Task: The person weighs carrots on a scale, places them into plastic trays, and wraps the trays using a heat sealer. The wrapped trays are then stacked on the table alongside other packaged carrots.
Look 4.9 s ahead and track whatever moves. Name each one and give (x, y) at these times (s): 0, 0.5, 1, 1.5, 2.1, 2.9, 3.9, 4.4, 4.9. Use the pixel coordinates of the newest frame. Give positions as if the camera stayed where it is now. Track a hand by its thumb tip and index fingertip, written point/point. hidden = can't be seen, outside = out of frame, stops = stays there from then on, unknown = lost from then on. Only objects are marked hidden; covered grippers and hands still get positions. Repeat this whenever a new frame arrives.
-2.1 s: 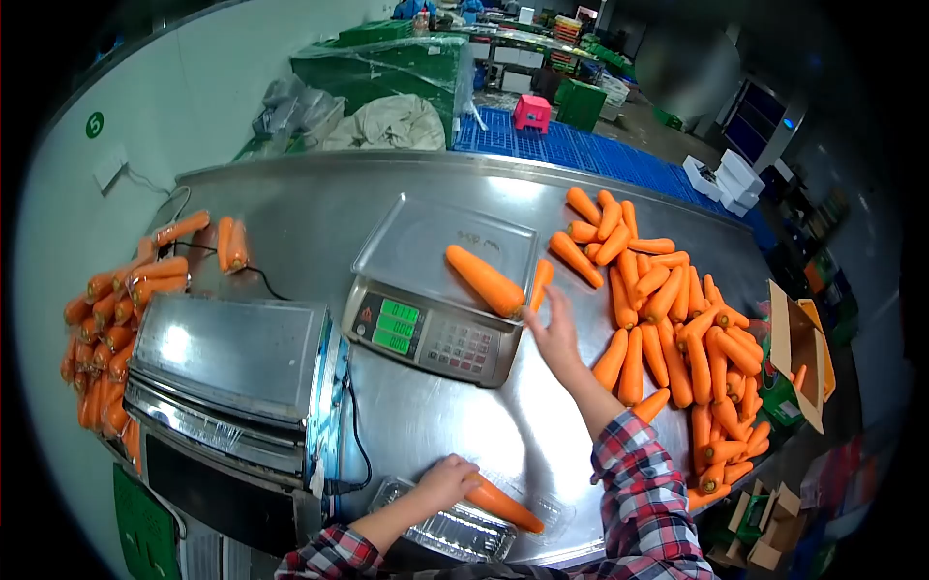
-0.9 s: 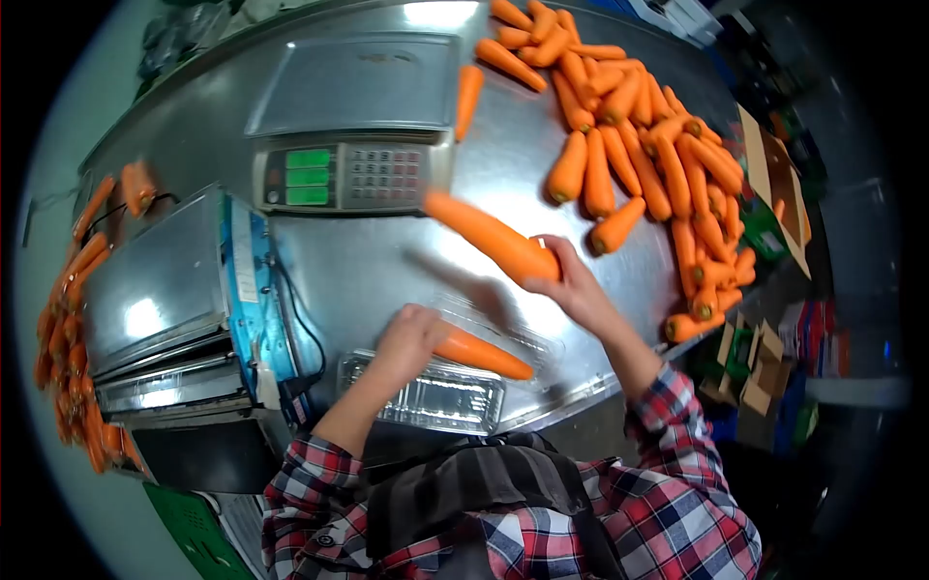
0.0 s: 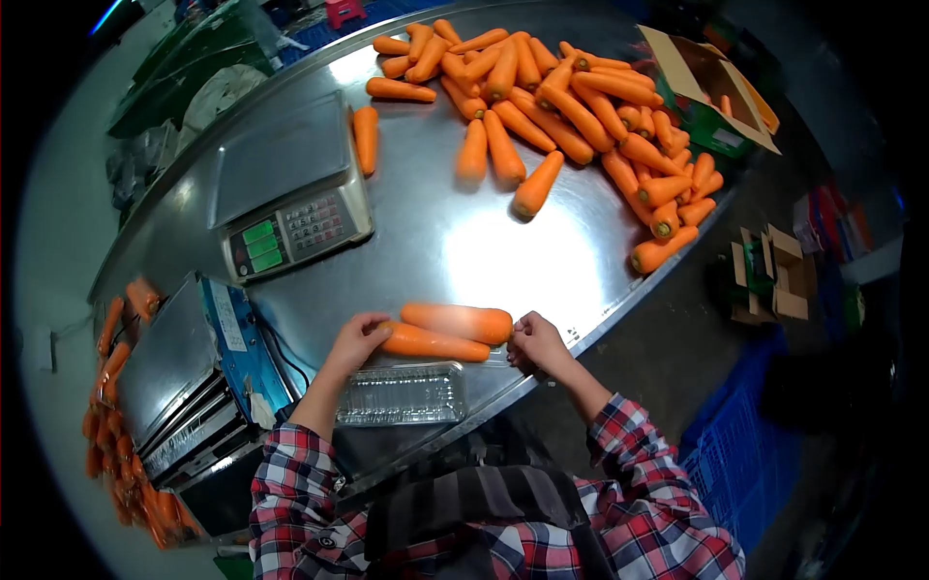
tapered orange carrot: (433, 344) (237, 378) (146, 416) (146, 416) (146, 416) (152, 441) (228, 565) (223, 571) (201, 542)
thick orange carrot: (459, 322) (258, 336) (147, 387) (149, 386) (149, 386) (149, 415) (224, 542) (225, 548) (195, 516)
clear plastic tray: (447, 335) (237, 370) (144, 408) (146, 406) (146, 406) (151, 430) (225, 550) (221, 557) (196, 529)
sheet of clear cling film: hidden hidden (175, 442) (172, 446) (147, 379) (154, 425) (223, 544) (225, 551) (199, 525)
left hand: (390, 328)/(389, 317) (189, 383)/(193, 370) (129, 434)/(131, 429) (147, 463)/(150, 467) (113, 391)/(120, 394) (125, 436)/(134, 442) (210, 576)/(213, 555) (171, 530)/(193, 532) (163, 519)/(177, 518)
right hand: (515, 333)/(517, 330) (311, 338)/(317, 332) (164, 388)/(170, 380) (190, 427)/(198, 427) (148, 329)/(156, 330) (158, 394)/(171, 402) (180, 518)/(187, 517) (202, 490)/(211, 492) (184, 487)/(194, 485)

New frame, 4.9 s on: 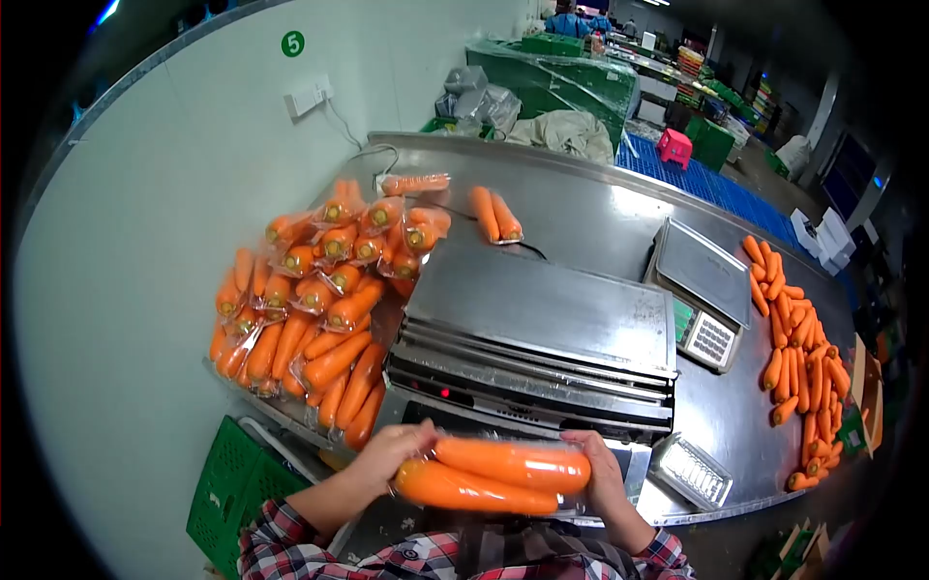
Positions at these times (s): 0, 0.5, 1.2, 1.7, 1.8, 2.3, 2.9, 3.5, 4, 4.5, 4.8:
tapered orange carrot: (473, 492) (372, 189) hidden hidden hidden hidden hidden hidden hidden hidden hidden
thick orange carrot: (514, 464) (395, 186) hidden hidden hidden hidden hidden hidden hidden hidden hidden
tapered orange carrot: (784, 410) (784, 410) (784, 410) (784, 410) (784, 410) (784, 410) (785, 417) (775, 442) (799, 423) (773, 422) (780, 425)
clear plastic tray: (492, 476) (381, 189) hidden hidden hidden hidden hidden hidden hidden hidden hidden
clear plastic tray: hidden hidden (707, 474) (712, 471) (713, 470) (706, 471) (713, 470) (720, 468) (745, 431) (742, 409) (742, 411)
sheet of clear cling film: (492, 473) (382, 188) hidden hidden hidden hidden hidden hidden hidden hidden hidden
left hand: (422, 423)/(443, 439) (348, 183)/(360, 183) (636, 292)/(646, 286) (688, 509)/(696, 487) (686, 504)/(695, 487) (690, 494)/(694, 483) (701, 488)/(702, 485) (701, 500)/(702, 490) (738, 426)/(738, 421) (750, 369)/(757, 367) (747, 428)/(761, 410)
right hand: (591, 437)/(567, 438) (667, 457)/(657, 455) (687, 500)/(690, 496) (700, 501)/(700, 495) (705, 499)/(704, 494) (783, 415)/(789, 414) (793, 421)/(778, 423) (785, 447)/(773, 448) (813, 443)/(796, 426) (791, 443)/(773, 430) (794, 442)/(776, 430)

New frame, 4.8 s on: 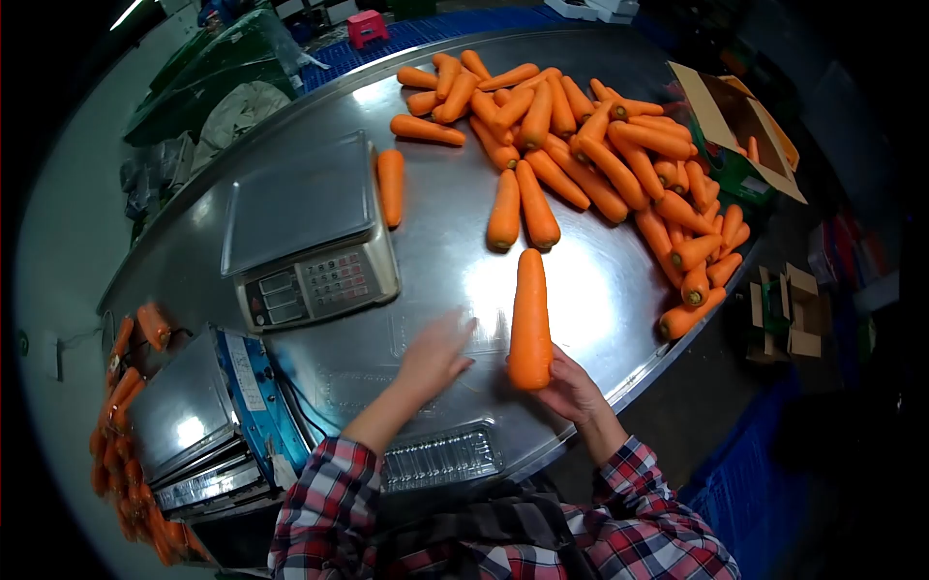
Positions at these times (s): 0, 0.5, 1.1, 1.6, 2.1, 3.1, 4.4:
tapered orange carrot: (530, 320) (450, 326) (449, 325) (447, 348) (438, 340) (438, 340) (430, 384)
long orange carrot: (537, 206) (537, 206) (534, 192) (380, 181) (321, 205) (319, 204) (450, 365)
clear plastic tray: (453, 331) (459, 345) (459, 345) (459, 345) (459, 345) (459, 345) (443, 380)
left hand: (465, 360)/(471, 321) (429, 360)/(407, 331) (428, 341)/(431, 301) (427, 369)/(409, 321) (354, 408)/(363, 398) (358, 386)/(359, 370) (395, 394)/(399, 358)
right hand: (555, 362)/(525, 335) (436, 372)/(432, 345) (530, 220)/(553, 193) (403, 213)/(402, 170) (386, 192)/(394, 158) (338, 189)/(367, 158) (496, 390)/(495, 366)

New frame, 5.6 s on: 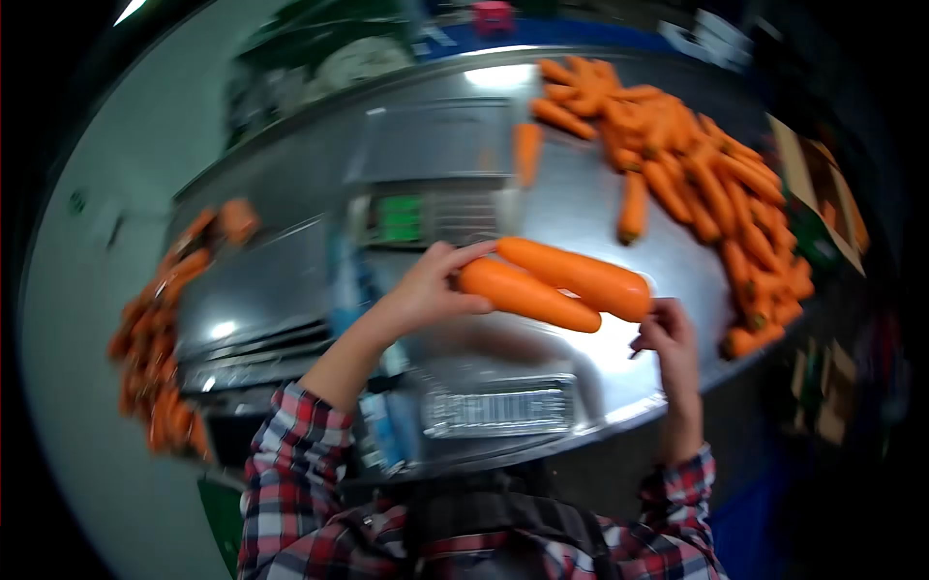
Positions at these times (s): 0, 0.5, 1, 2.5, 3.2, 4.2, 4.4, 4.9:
tapered orange carrot: (527, 296) (231, 317) (215, 331) (217, 344) (260, 480) (252, 489) (238, 476) (141, 275)
long orange carrot: (578, 277) (241, 294) (228, 307) (220, 320) (257, 456) (255, 468) (240, 455) (148, 275)
clear plastic tray: (552, 293) (241, 308) (219, 325) (212, 339) (254, 467) (247, 478) (233, 466) (141, 278)
sheet of clear cling film: hidden (253, 369) (243, 371) (232, 332) (270, 464) (267, 473) (252, 462) (143, 276)
left hand: (482, 313)/(486, 248) (206, 337)/(203, 300) (192, 378)/(189, 383) (183, 332)/(189, 340) (226, 480)/(248, 480) (211, 450)/(234, 458) (196, 441)/(215, 446) (125, 292)/(134, 282)
right hand: (644, 321)/(643, 311) (282, 296)/(289, 284) (284, 359)/(291, 365) (247, 308)/(253, 322) (276, 423)/(281, 424) (266, 433)/(266, 448) (246, 428)/(264, 436) (282, 430)/(285, 428)

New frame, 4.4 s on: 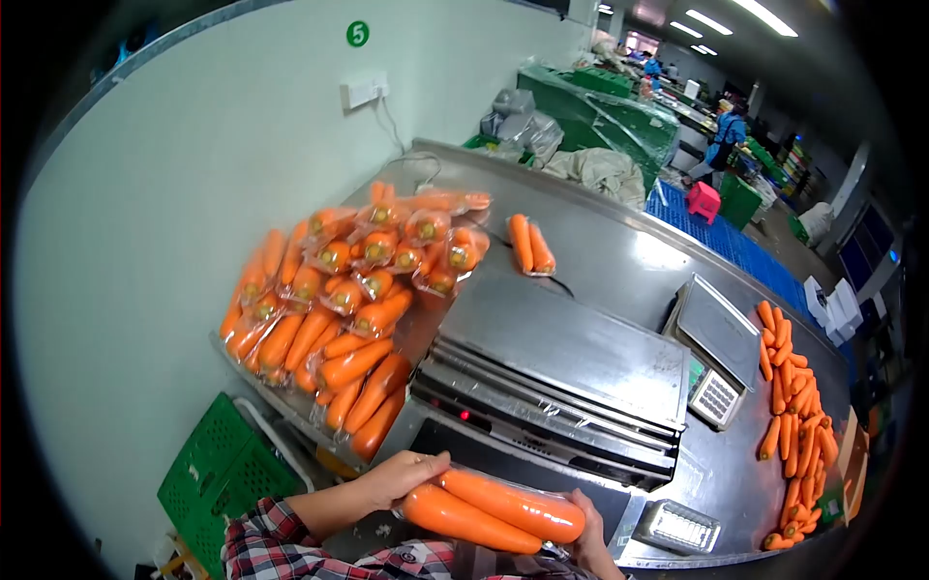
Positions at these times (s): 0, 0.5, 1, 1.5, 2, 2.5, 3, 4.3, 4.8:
tapered orange carrot: (467, 521) (425, 183) hidden hidden hidden hidden hidden hidden hidden
long orange carrot: (514, 505) (445, 197) hidden hidden hidden hidden hidden hidden hidden
tapered orange carrot: (769, 438) (769, 438) (769, 438) (769, 438) (774, 437) (772, 452) (729, 477) (709, 492) (701, 491)
stout orange carrot: (785, 435) (785, 435) (785, 435) (785, 435) (785, 435) (785, 435) (785, 435) (731, 493) (716, 490)
clear plastic tray: (491, 513) (435, 190) hidden hidden hidden hidden hidden hidden hidden
clear plastic tray: hidden hidden (682, 528) (645, 457) (688, 491) (699, 497) (699, 497) (699, 497) (691, 493)
sheet of clear cling film: (491, 510) (435, 190) hidden hidden hidden hidden hidden hidden hidden
left hand: (446, 458)/(461, 475) (401, 177)/(413, 180) (434, 227)/(438, 227) (725, 456)/(718, 461) (698, 502)/(702, 483) (741, 490)/(742, 473) (732, 492)/(734, 470) (701, 493)/(713, 469) (702, 480)/(699, 460)
right hand: (580, 486)/(546, 492) (602, 499)/(585, 495) (669, 530)/(661, 527) (706, 478)/(708, 478) (773, 446)/(782, 447) (786, 466)/(774, 456) (766, 459)/(767, 456) (747, 504)/(751, 491) (735, 510)/(740, 500)

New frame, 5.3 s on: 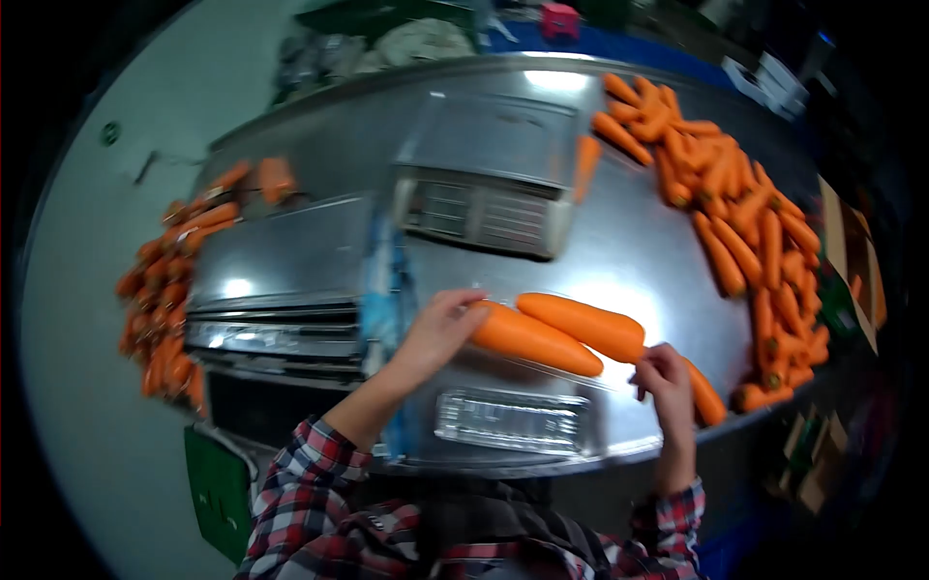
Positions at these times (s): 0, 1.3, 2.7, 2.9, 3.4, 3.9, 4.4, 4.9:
tapered orange carrot: (534, 339) (210, 292) (205, 353) (211, 402) (233, 464) (181, 466) (213, 457) (145, 286)
stout orange carrot: (585, 325) (244, 267) (211, 329) (221, 384) (240, 435) (199, 477) (227, 448) (122, 266)
clear plastic tray: (557, 336) (216, 287) (209, 343) (215, 395) (235, 444) (191, 467) (217, 448) (135, 275)
sheet of clear cling film: hidden (222, 334) (212, 341) (219, 393) (225, 435) (190, 464) (220, 447) (133, 275)
left hand: (483, 311)/(481, 296) (186, 320)/(188, 327) (176, 327)/(183, 333) (189, 376)/(194, 388) (196, 457)/(220, 452) (181, 402)/(182, 405) (178, 405)/(202, 411) (113, 305)/(123, 297)
right hand: (639, 361)/(639, 362) (278, 329)/(289, 341) (256, 327)/(262, 341) (256, 393)/(265, 409) (262, 383)/(267, 386) (188, 455)/(189, 464) (254, 424)/(258, 434) (217, 412)/(221, 410)

